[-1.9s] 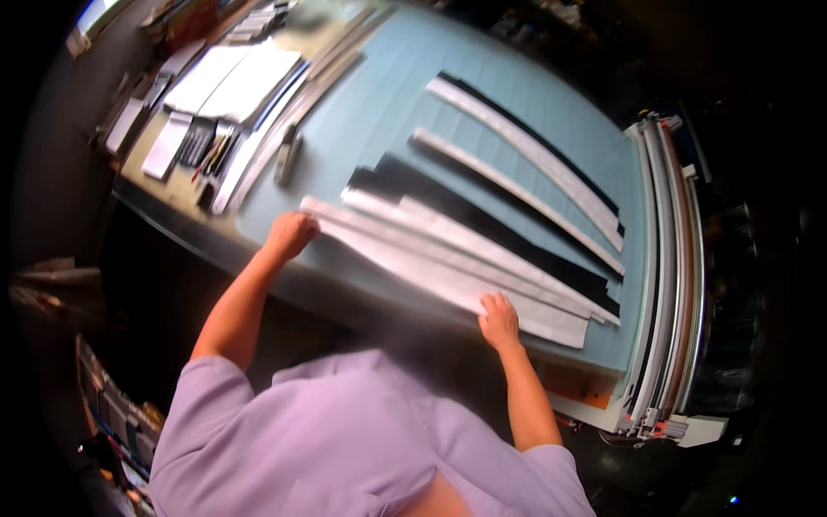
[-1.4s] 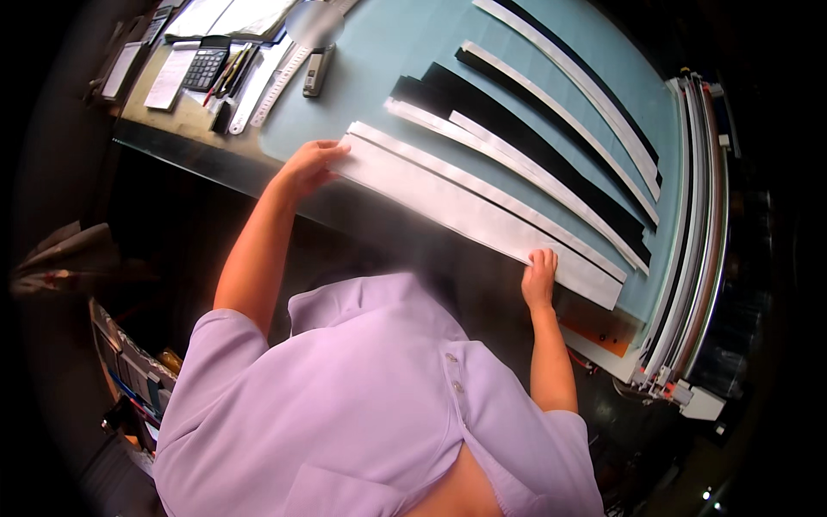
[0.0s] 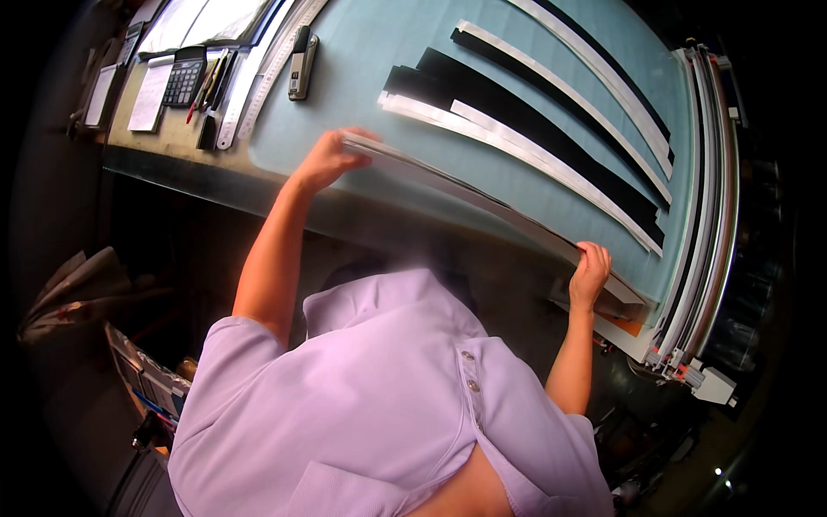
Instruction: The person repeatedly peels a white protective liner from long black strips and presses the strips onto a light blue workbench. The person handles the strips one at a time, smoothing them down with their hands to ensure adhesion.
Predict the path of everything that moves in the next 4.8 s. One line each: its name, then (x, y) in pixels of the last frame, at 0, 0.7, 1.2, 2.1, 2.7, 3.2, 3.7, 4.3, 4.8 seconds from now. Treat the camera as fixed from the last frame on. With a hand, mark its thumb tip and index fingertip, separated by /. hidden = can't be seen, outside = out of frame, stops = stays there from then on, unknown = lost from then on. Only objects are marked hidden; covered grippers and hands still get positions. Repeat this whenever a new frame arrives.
stack of long black-and-white strips: (485, 204) (493, 206) (508, 201) (520, 201) (541, 205) (515, 232) (496, 222) (519, 218) (524, 222)
left hand: (364, 160)/(373, 152) (391, 167)/(396, 164) (392, 160)/(394, 153) (419, 167)/(432, 164) (445, 170)/(452, 161) (429, 185)/(444, 177) (378, 151)/(390, 144) (408, 184)/(412, 176) (411, 186)/(413, 176)
right hand: (582, 249)/(581, 245) (585, 249)/(581, 240) (586, 245)/(582, 237) (598, 239)/(592, 234) (619, 244)/(616, 231) (500, 187)/(496, 172) (450, 161)/(446, 158) (473, 185)/(466, 160) (472, 185)/(472, 159)

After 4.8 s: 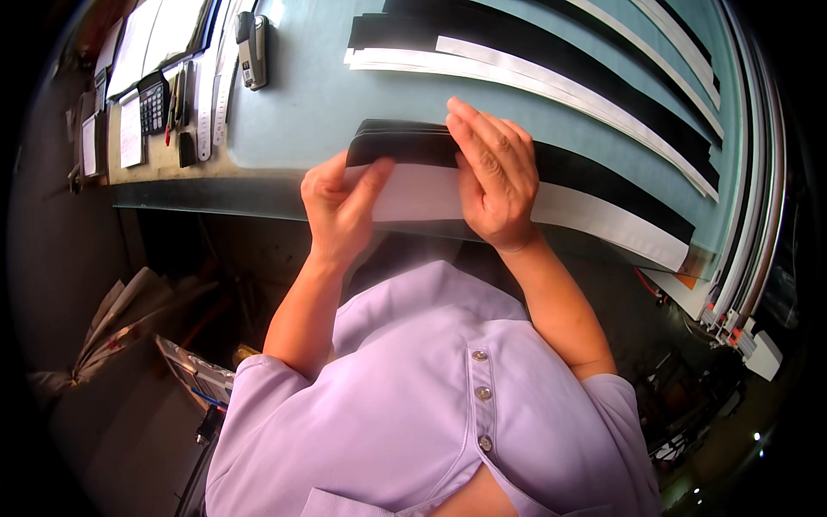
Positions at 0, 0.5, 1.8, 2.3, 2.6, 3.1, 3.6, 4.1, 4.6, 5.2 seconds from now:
stack of long black-and-white strips: (543, 189) (512, 206) (543, 174) (538, 177) (540, 181) (530, 160) (541, 143) (539, 149) (565, 150) (549, 146)
left hand: (384, 162)/(387, 148) (383, 166)/(385, 151) (326, 131)/(331, 131) (325, 127)/(315, 101) (329, 128)/(319, 102) (318, 102)/(328, 97) (348, 110)/(351, 107) (348, 117)/(335, 97) (397, 137)/(403, 134) (400, 140)/(400, 134)
right hand: (464, 146)/(451, 115) (465, 143)/(454, 133) (652, 184)/(666, 189) (667, 228)/(679, 237) (591, 233)/(617, 177) (624, 206)/(621, 192) (639, 191)/(646, 187) (499, 173)/(501, 170) (621, 208)/(621, 199) (633, 206)/(629, 195)

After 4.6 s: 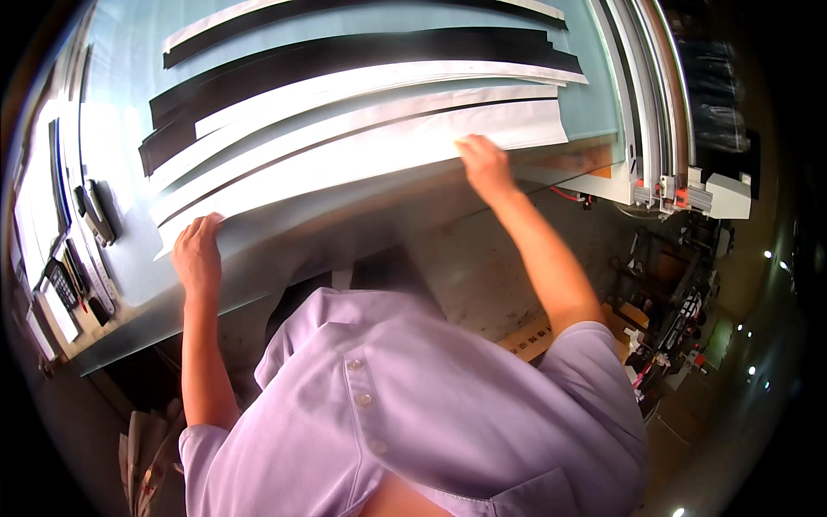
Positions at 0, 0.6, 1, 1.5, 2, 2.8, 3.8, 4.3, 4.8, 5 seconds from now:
stack of long black-and-white strips: (359, 142) (344, 148) (344, 143) (324, 184) (297, 161) (310, 162) (327, 150) (292, 219) (282, 223) (288, 215)
left hand: (212, 226)/(216, 221) (217, 226)/(216, 220) (150, 241)/(171, 239) (186, 241)/(184, 238) (162, 234)/(160, 232) (195, 215)/(196, 208) (206, 206)/(208, 193) (187, 237)/(199, 215) (174, 243)/(168, 217) (161, 238)/(164, 218)
right hand: (463, 155)/(457, 147) (480, 144)/(469, 136) (487, 156)/(480, 154) (440, 130)/(427, 101) (467, 115)/(461, 115) (464, 126)/(455, 122) (501, 117)/(483, 102) (277, 170)/(270, 157) (210, 200)/(209, 196) (214, 191)/(212, 188)

